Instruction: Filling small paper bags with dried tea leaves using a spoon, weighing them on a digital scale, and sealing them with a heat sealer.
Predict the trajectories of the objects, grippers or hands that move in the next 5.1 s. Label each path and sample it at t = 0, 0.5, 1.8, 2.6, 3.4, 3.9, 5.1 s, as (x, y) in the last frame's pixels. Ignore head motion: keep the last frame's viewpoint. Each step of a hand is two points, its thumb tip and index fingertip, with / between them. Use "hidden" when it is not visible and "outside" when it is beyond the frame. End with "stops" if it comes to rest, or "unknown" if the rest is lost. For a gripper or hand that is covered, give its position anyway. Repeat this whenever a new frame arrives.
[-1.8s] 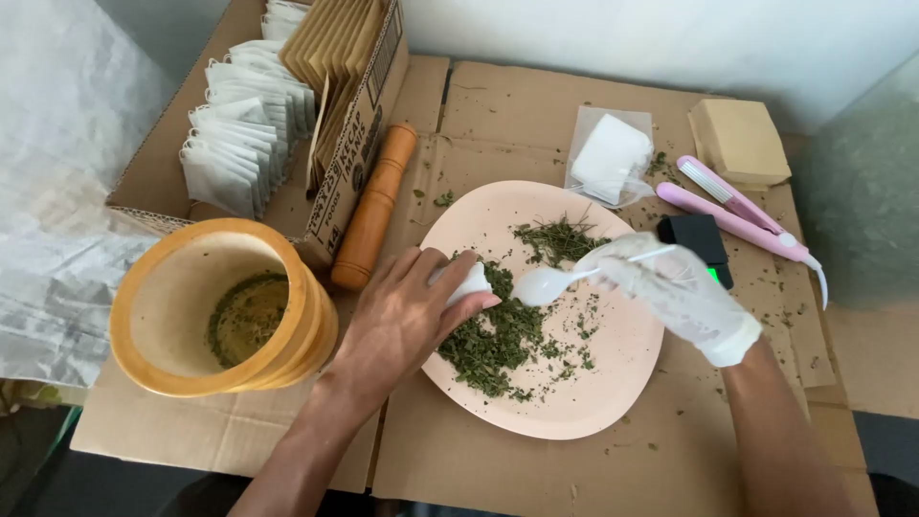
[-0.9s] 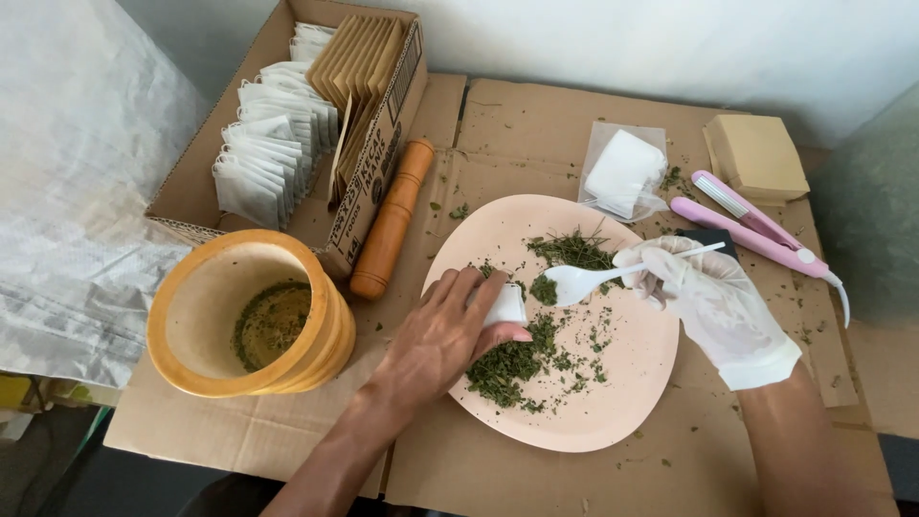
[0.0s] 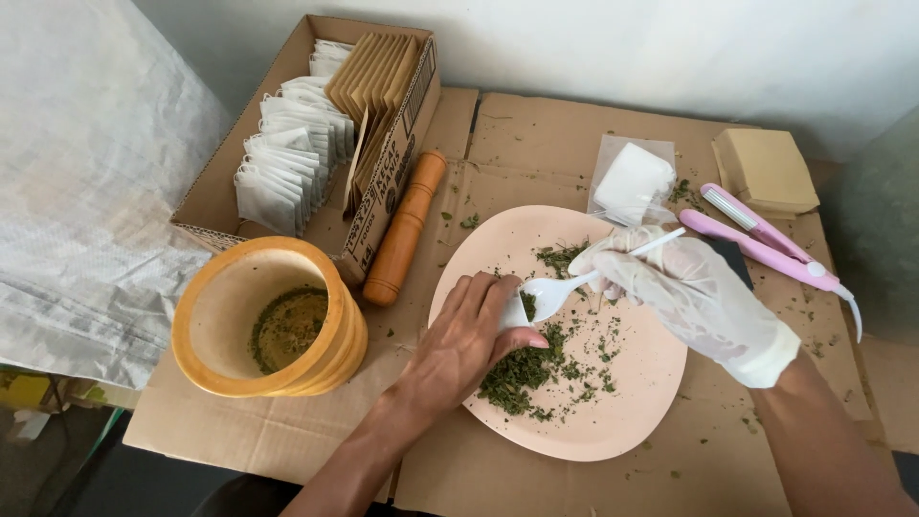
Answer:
white plastic spoon: (589, 277) (594, 269) (559, 302) (572, 308) (575, 307) (620, 278) (630, 289)
white paper tea bag: (514, 312) (513, 314) (517, 321) (527, 317) (516, 311) (492, 295) (510, 307)
left hand: (541, 347)/(521, 286) (537, 339)/(513, 245) (543, 350)/(528, 269) (547, 353)/(530, 282) (535, 334)/(518, 278) (510, 321)/(499, 267) (521, 340)/(511, 271)
right hand: (606, 268)/(575, 264) (621, 250)/(594, 260) (573, 294)/(549, 295) (578, 305)/(550, 294) (594, 311)/(566, 289) (660, 272)/(629, 269) (665, 285)/(635, 277)

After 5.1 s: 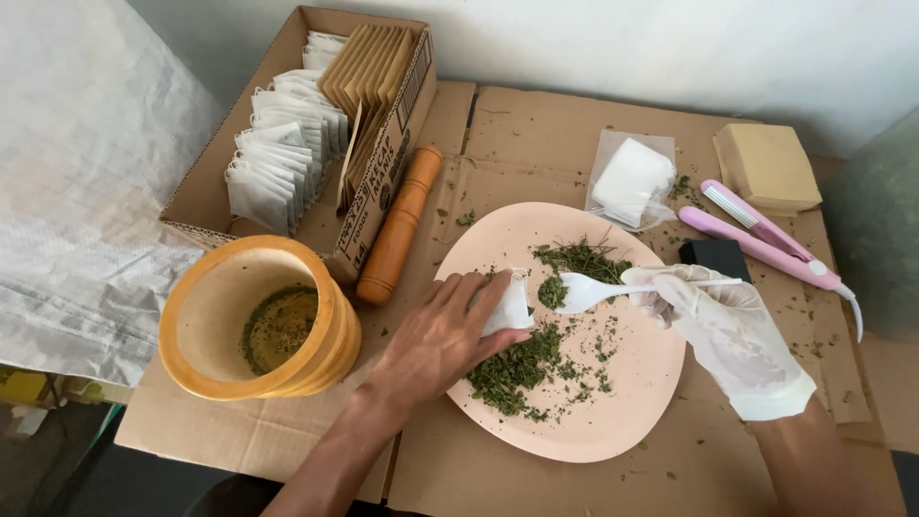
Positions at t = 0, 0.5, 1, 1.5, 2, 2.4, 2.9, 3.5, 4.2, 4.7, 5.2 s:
white plastic spoon: (629, 289) (601, 296) (569, 282) (585, 263) (632, 288) (582, 312) (622, 269) (563, 278) (600, 271) (552, 320) (538, 288)
white paper tea bag: (507, 307) (522, 315) (524, 318) (518, 312) (498, 300) (499, 303) (507, 311) (508, 312) (493, 302) (479, 287) (480, 287)
left hand: (518, 341)/(508, 270) (536, 353)/(519, 283) (546, 363)/(520, 282) (541, 351)/(521, 282) (514, 344)/(493, 267) (513, 341)/(491, 279) (523, 349)/(508, 286) (526, 340)/(502, 290) (511, 327)/(495, 275) (489, 313)/(469, 265) (490, 313)/(474, 266)
right hand: (665, 285)/(635, 277) (616, 292)/(581, 288) (581, 273)/(561, 277) (598, 238)/(578, 243) (659, 258)/(638, 269) (595, 288)/(580, 300) (663, 242)/(654, 225) (577, 257)/(557, 270) (620, 253)/(589, 256) (574, 295)/(554, 316) (550, 266)/(547, 284)

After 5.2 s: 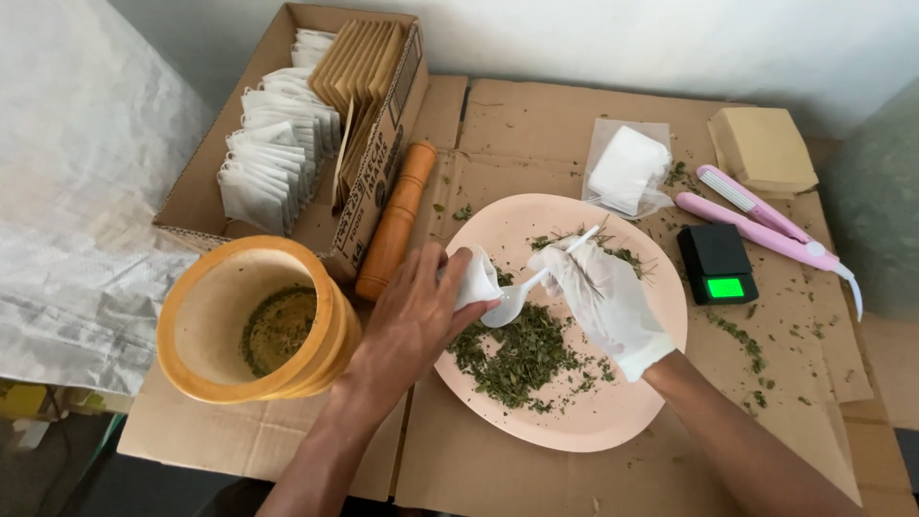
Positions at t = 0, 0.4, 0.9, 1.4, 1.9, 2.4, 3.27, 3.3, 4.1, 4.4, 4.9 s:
white plastic spoon: (536, 279) (581, 279) (610, 270) (613, 256) (567, 261) (574, 279) (609, 273) (612, 271) (569, 263) (555, 282) (625, 255)
white paper tea bag: (477, 280) (478, 282) (490, 290) (505, 301) (509, 302) (506, 297) (490, 287) (492, 289) (504, 295) (505, 297) (493, 283)
left hand: (488, 306)/(471, 259) (491, 308)/(472, 259) (509, 324)/(484, 263) (520, 336)/(499, 272) (518, 334)/(505, 273) (509, 330)/(499, 269) (494, 322)/(487, 261) (495, 323)/(488, 261) (511, 331)/(503, 265) (509, 329)/(501, 263) (502, 316)/(488, 253)
right hand: (546, 256)/(544, 274) (613, 247)/(596, 249) (631, 251)/(607, 255) (643, 235)/(613, 244) (578, 236)/(571, 257) (583, 266)/(573, 281) (626, 257)/(614, 265) (631, 255)/(619, 262) (581, 250)/(564, 247) (593, 259)/(572, 258) (659, 238)/(627, 237)

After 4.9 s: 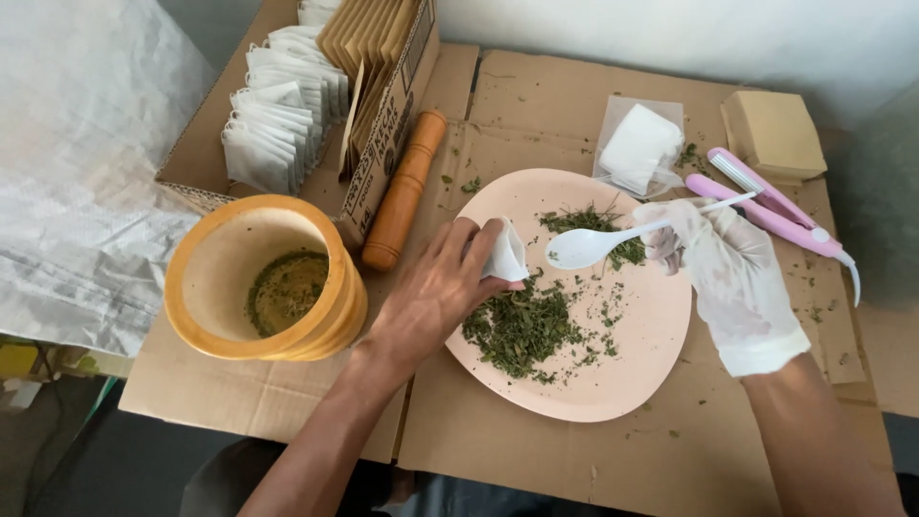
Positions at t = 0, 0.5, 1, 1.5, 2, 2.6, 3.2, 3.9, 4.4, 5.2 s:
white plastic spoon: (639, 230) (583, 266) (631, 229) (606, 240) (602, 270) (646, 232) (567, 244) (601, 316) (604, 342) (604, 342)
white paper tea bag: (504, 254) (504, 257) (510, 262) (504, 252) (508, 258) (513, 262) (512, 266) (514, 267) (545, 293) (571, 290)
left hand: (513, 287)/(499, 224) (516, 288)/(500, 228) (519, 300)/(504, 229) (509, 284)/(497, 222) (511, 289)/(506, 228) (517, 296)/(504, 230) (522, 300)/(503, 235) (525, 297)/(505, 234) (556, 328)/(548, 270) (559, 290)/(553, 282)
right hand: (675, 212)/(641, 212) (618, 245)/(595, 248) (668, 208)/(638, 216) (609, 241)/(596, 239) (626, 251)/(600, 255) (680, 211)/(647, 215) (575, 231)/(553, 231) (654, 323)/(656, 298) (599, 279)/(597, 254) (548, 296)/(557, 275)

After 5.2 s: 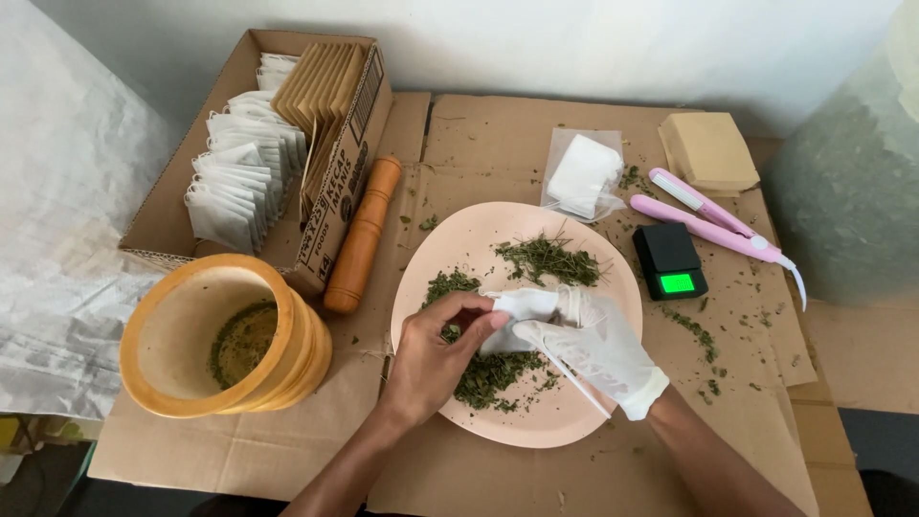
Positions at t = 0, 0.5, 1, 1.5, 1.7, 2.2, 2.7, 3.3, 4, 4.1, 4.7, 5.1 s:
white paper tea bag: (517, 316) (525, 312) (522, 313) (523, 303) (526, 300) (515, 301) (525, 309) (519, 306) (529, 334) (531, 332) (506, 347) (506, 339)
left hand: (502, 318)/(498, 310) (499, 320)/(506, 316) (498, 320)/(503, 318) (490, 309)/(494, 304) (505, 324)/(502, 309) (495, 317)/(498, 316) (498, 324)/(503, 324) (497, 321)/(497, 319) (507, 331)/(509, 333) (511, 334)/(513, 336) (485, 311)/(483, 319) (482, 309)/(482, 316)
right hand: (497, 324)/(505, 302) (519, 330)/(515, 314) (527, 299)/(518, 275) (501, 328)/(505, 305) (523, 327)/(515, 294) (527, 328)/(525, 311) (498, 334)/(510, 291) (494, 339)/(503, 301) (497, 326)/(506, 296) (500, 323)/(509, 293) (494, 329)/(500, 305) (493, 328)/(497, 307)

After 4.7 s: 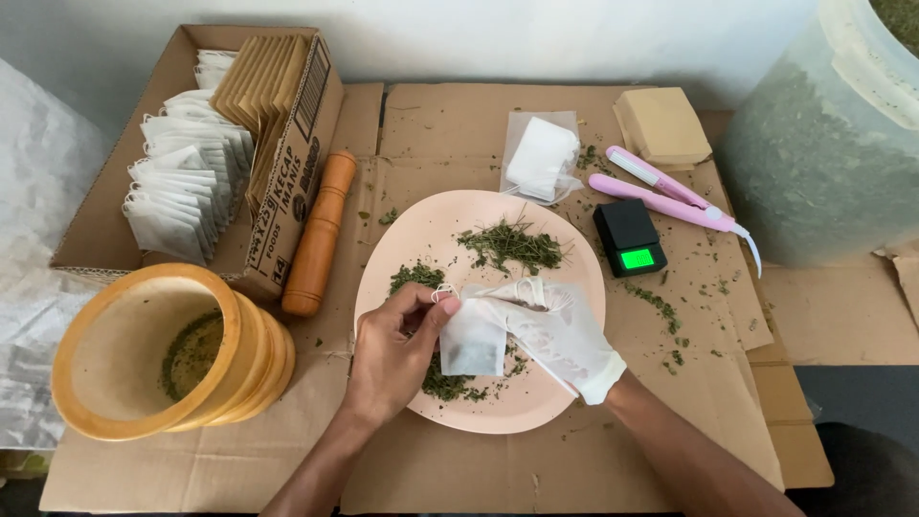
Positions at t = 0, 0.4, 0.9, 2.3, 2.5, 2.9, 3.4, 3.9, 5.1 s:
white paper tea bag: (472, 336) (472, 327) (554, 276) (646, 218) (644, 218) (661, 184) (590, 133) (443, 149) (245, 193)
left hand: (448, 302)/(447, 310) (445, 299)/(447, 307) (558, 288)/(523, 244) (655, 228)/(633, 190) (653, 222)/(634, 187) (629, 199)/(641, 130) (588, 106)/(567, 99) (428, 149)/(418, 113) (516, 205)/(516, 186)
right hand: (459, 319)/(464, 295) (458, 319)/(462, 296) (561, 239)/(568, 209) (660, 209)/(690, 201) (657, 205)/(690, 198) (676, 193)/(726, 147) (603, 159)/(606, 151) (465, 156)/(474, 140) (559, 224)/(565, 207)

